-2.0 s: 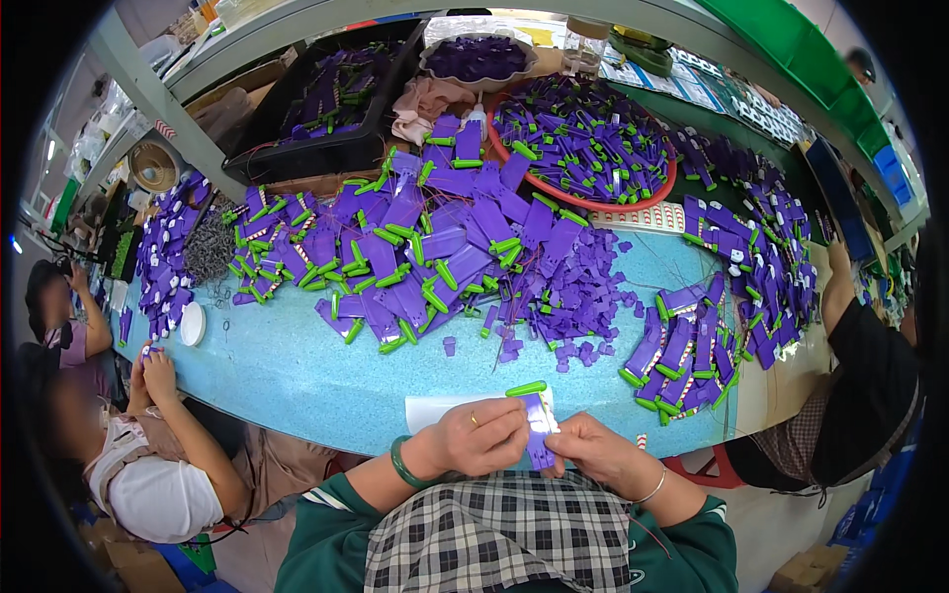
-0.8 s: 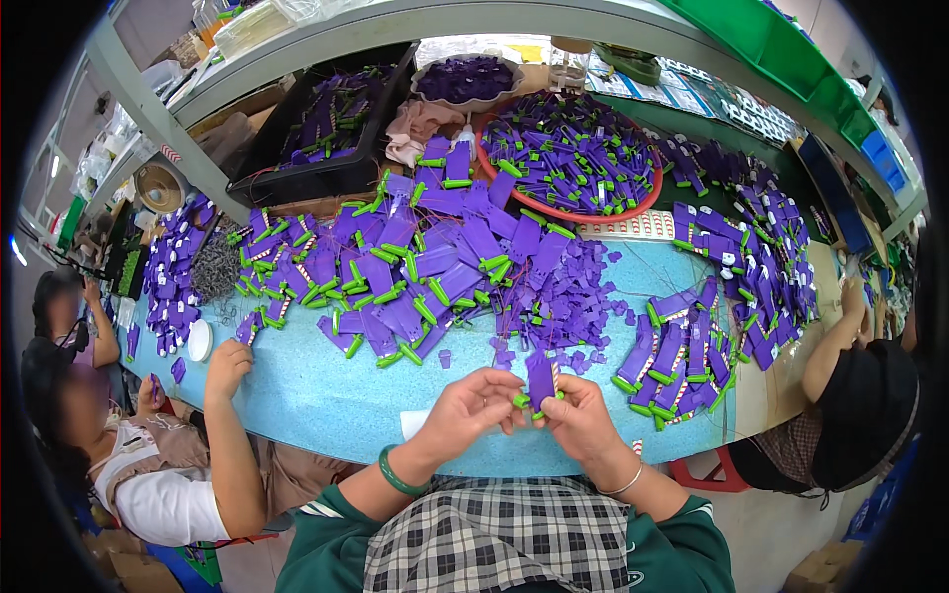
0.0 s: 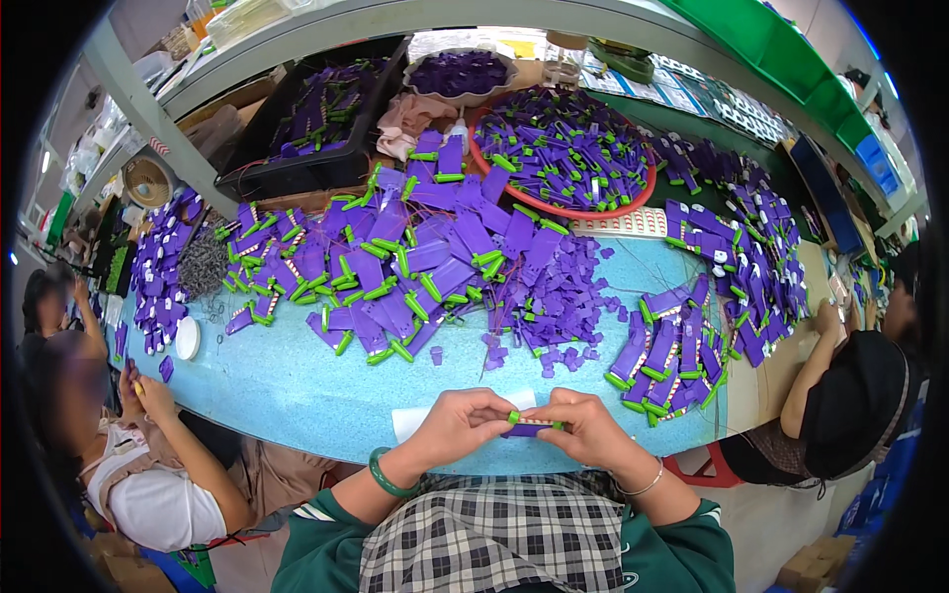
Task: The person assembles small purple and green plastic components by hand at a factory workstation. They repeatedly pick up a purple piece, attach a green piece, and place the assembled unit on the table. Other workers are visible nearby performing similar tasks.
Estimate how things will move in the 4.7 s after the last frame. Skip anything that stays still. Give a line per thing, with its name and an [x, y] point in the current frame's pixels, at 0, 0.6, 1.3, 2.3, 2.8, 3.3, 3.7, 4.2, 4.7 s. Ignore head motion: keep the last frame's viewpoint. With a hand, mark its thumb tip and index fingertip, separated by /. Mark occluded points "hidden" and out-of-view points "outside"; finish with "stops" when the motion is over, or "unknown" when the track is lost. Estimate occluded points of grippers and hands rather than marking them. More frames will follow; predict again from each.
purple card piece with green handle: [531, 427] [508, 429] [462, 372] [519, 418] [611, 391] hidden hidden hidden hidden
empty white backing strip: [452, 417] [452, 417] [452, 417] [452, 417] [452, 417] [459, 418] [570, 395] [634, 537] hidden
purple card piece with green handle: hidden hidden hidden hidden hidden hidden [340, 367] [393, 389] [448, 367]
small purple clip: hidden hidden [546, 380] [526, 413] hidden hidden hidden hidden hidden
left hand: [507, 428]/[512, 417] [510, 445]/[510, 437] [465, 367]/[476, 362] [531, 423]/[524, 426] [471, 370]/[465, 356] [377, 327]/[390, 306] [332, 346]/[351, 332] [386, 417]/[417, 395] [460, 374]/[465, 377]
right hand: [541, 434]/[522, 413] [529, 438]/[533, 427] [550, 382]/[544, 375] [528, 406]/[537, 407] [629, 357]/[632, 363] [528, 419]/[523, 395] [610, 432]/[606, 438] [622, 570]/[617, 571] [646, 496]/[630, 492]

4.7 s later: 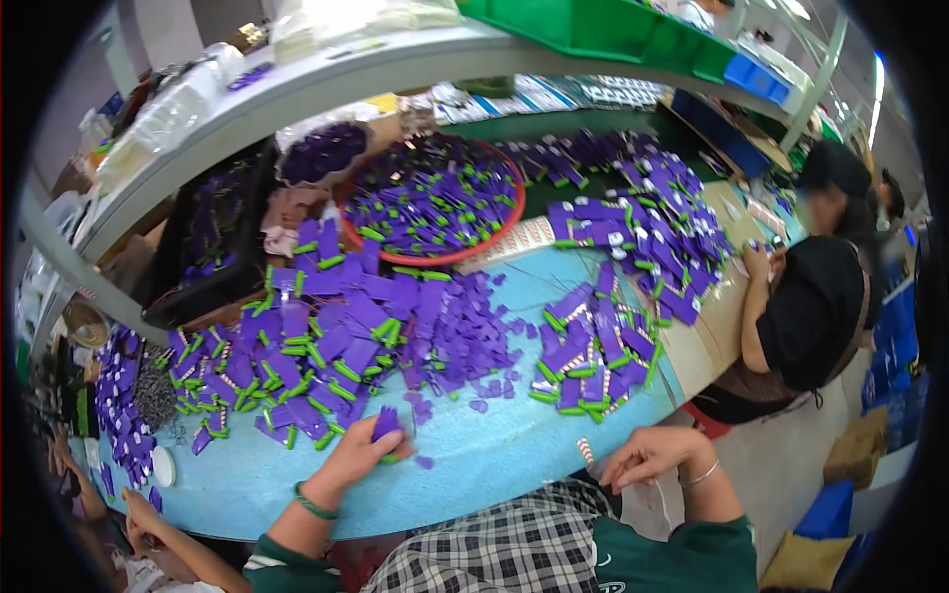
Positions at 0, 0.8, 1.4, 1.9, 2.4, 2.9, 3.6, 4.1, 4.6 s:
purple card piece with green handle: [387, 431] [386, 400] [426, 443] [416, 456] [401, 461] [422, 450] [394, 447] [420, 443] [428, 436]
red and white sticker sheet: [507, 245] [513, 244] [483, 444] [475, 446] [468, 450] [473, 454] [469, 490] stops
left hand: [399, 435]/[406, 436] [393, 394]/[404, 388] [448, 446]/[448, 441] [447, 456]/[444, 450] [428, 459]/[425, 457] [447, 453]/[449, 452] [406, 446]/[409, 440] [446, 449]/[447, 446] [433, 448]/[437, 418]
right hand: [619, 485]/[605, 487] [546, 258]/[543, 254] [487, 460]/[482, 433] [452, 457]/[462, 447] [502, 445]/[523, 435] [468, 454]/[460, 442] [466, 434]/[471, 429] [453, 430]/[452, 417] [448, 446]/[453, 439]

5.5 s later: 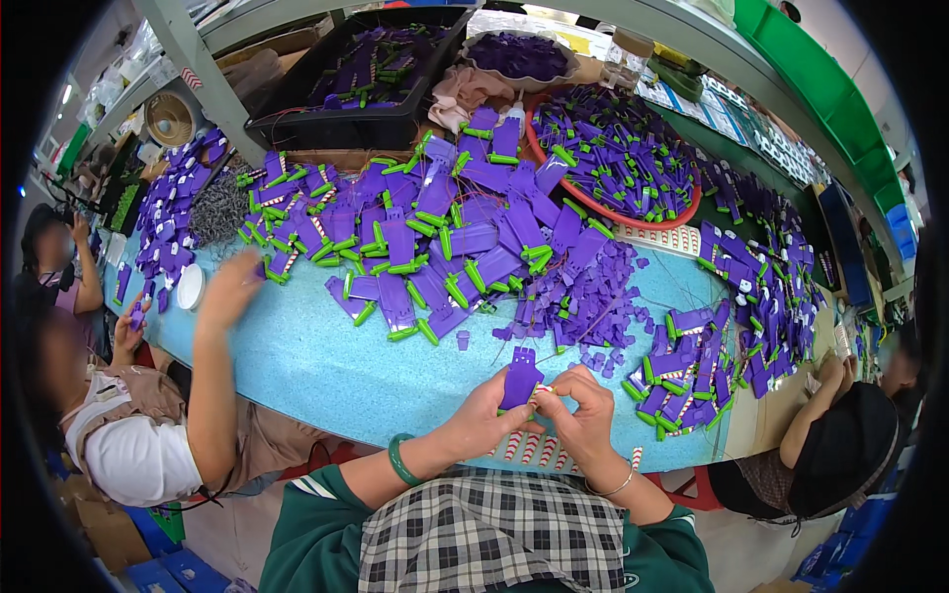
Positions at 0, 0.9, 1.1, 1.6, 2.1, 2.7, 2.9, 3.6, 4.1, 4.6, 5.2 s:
purple card piece with green handle: [520, 382] [530, 395] [532, 400] [541, 428] [531, 421] [537, 437] [544, 413] [601, 378] [570, 376] [533, 415] [507, 382]
small green plastic piece: hidden [560, 349] [560, 349] [560, 349] [560, 349] [560, 349] [560, 349] [570, 357] [546, 355] [547, 406] hidden
left hand: [532, 406]/[540, 384] [537, 417]/[548, 397] [535, 400]/[548, 416] [545, 425]/[544, 437] [518, 424]/[518, 432] [519, 432]/[526, 435] [528, 411]/[533, 407] [552, 353]/[562, 350] [538, 362]/[550, 352] [539, 415]/[542, 405] [512, 399]/[503, 395]
right hand: [536, 394]/[547, 400] [543, 406]/[557, 395] [526, 422]/[535, 373] [568, 385]/[540, 388] [540, 395]/[539, 400] [543, 442]/[545, 464] [564, 422]/[562, 424] [602, 396]/[609, 367] [577, 395]/[583, 371] [554, 429]/[552, 407] [555, 373]/[561, 369]

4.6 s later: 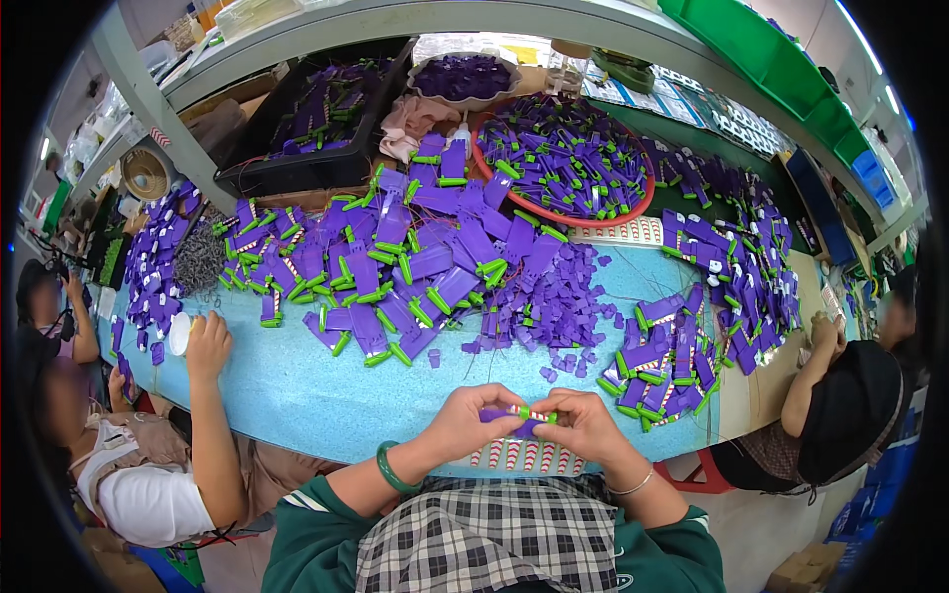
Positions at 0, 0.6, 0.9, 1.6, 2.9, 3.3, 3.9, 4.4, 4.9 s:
purple card piece with green handle: [512, 423] [477, 393] [354, 339] [507, 407] [639, 353] hidden hidden hidden hidden
red and white sticker sheet: [520, 455] [520, 455] [520, 455] [520, 455] [520, 455] [518, 439] [522, 437] [529, 434] [529, 434]
purple card piece with green handle: hidden hidden hidden hidden [430, 267] [422, 302] [456, 389] [429, 377] [476, 394]
left hand: [517, 422]/[520, 412] [484, 409]/[475, 406] [369, 334]/[367, 321] [520, 414]/[514, 406] [453, 301]/[452, 282] [417, 319]/[415, 307] [466, 397]/[476, 386] [449, 385]/[461, 375] [492, 409]/[493, 407]
right hand: [534, 433]/[529, 413] [526, 380]/[531, 374] [532, 349]/[531, 334] [522, 402]/[529, 397] [627, 367]/[636, 347] [493, 439]/[491, 426] [494, 426]/[495, 422] [525, 416]/[531, 409] [520, 404]/[524, 394]

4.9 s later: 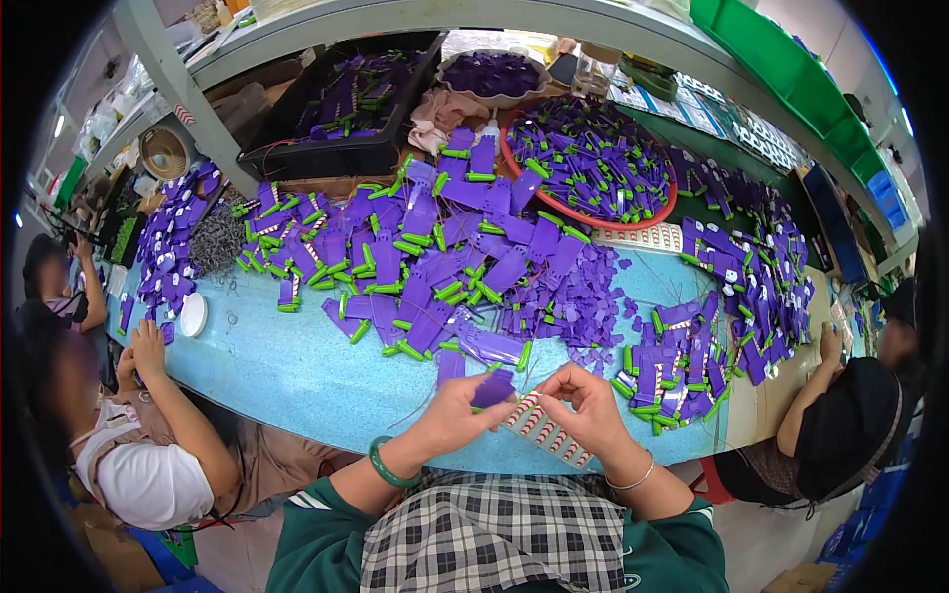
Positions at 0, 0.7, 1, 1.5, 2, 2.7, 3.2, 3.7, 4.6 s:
purple card piece with green handle: [494, 388] [505, 373] [507, 374] [508, 381] [516, 409] [510, 405] [525, 432] [549, 413] [545, 374]
left hand: [510, 404]/[510, 402] [506, 387]/[519, 361] [508, 390]/[521, 359] [520, 405]/[527, 382] [515, 385]/[534, 418] [502, 413]/[502, 418] [507, 432]/[511, 435] [537, 422]/[534, 415] [518, 397]/[526, 380]
right hand: [537, 401]/[542, 390] [522, 399]/[530, 393] [521, 398]/[531, 394] [522, 398]/[535, 402] [505, 417]/[511, 386] [526, 390]/[518, 385] [519, 410]/[520, 432] [552, 426]/[549, 407] [552, 397]/[540, 374]

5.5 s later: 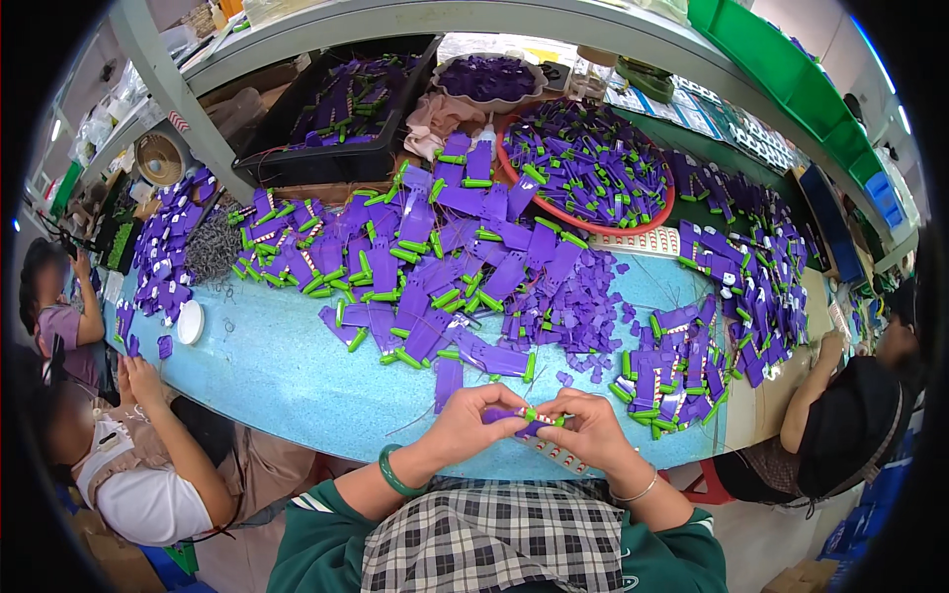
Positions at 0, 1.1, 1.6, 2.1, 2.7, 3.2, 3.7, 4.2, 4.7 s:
red and white sticker sheet: [546, 443] [546, 443] [546, 443] [546, 443] [546, 443] [526, 427] [539, 439] stops
purple card piece with green handle: [515, 420] [475, 367] [528, 419] [534, 420] [671, 361] hidden hidden hidden hidden
purple card piece with green handle: [497, 359] [497, 359] [497, 359] [497, 359] [505, 358] [486, 344] [500, 395] [496, 392] [504, 386]
small purple clip: hidden [561, 385] [541, 410] [542, 416] hidden hidden hidden hidden hidden
left hand: [522, 423]/[526, 413] [483, 375]/[491, 370] [535, 430]/[531, 416] [537, 431]/[535, 430] [519, 377]/[510, 350] [493, 367]/[481, 343] [506, 411]/[513, 401] [516, 403]/[521, 403] [509, 397]/[521, 371]
right hand: [538, 435]/[535, 412] [571, 392]/[563, 381] [548, 420]/[557, 404] [541, 425]/[552, 413] [671, 358]/[678, 344] [520, 420]/[524, 406] [530, 424]/[534, 417] [528, 407]/[533, 389] [523, 408]/[532, 404]

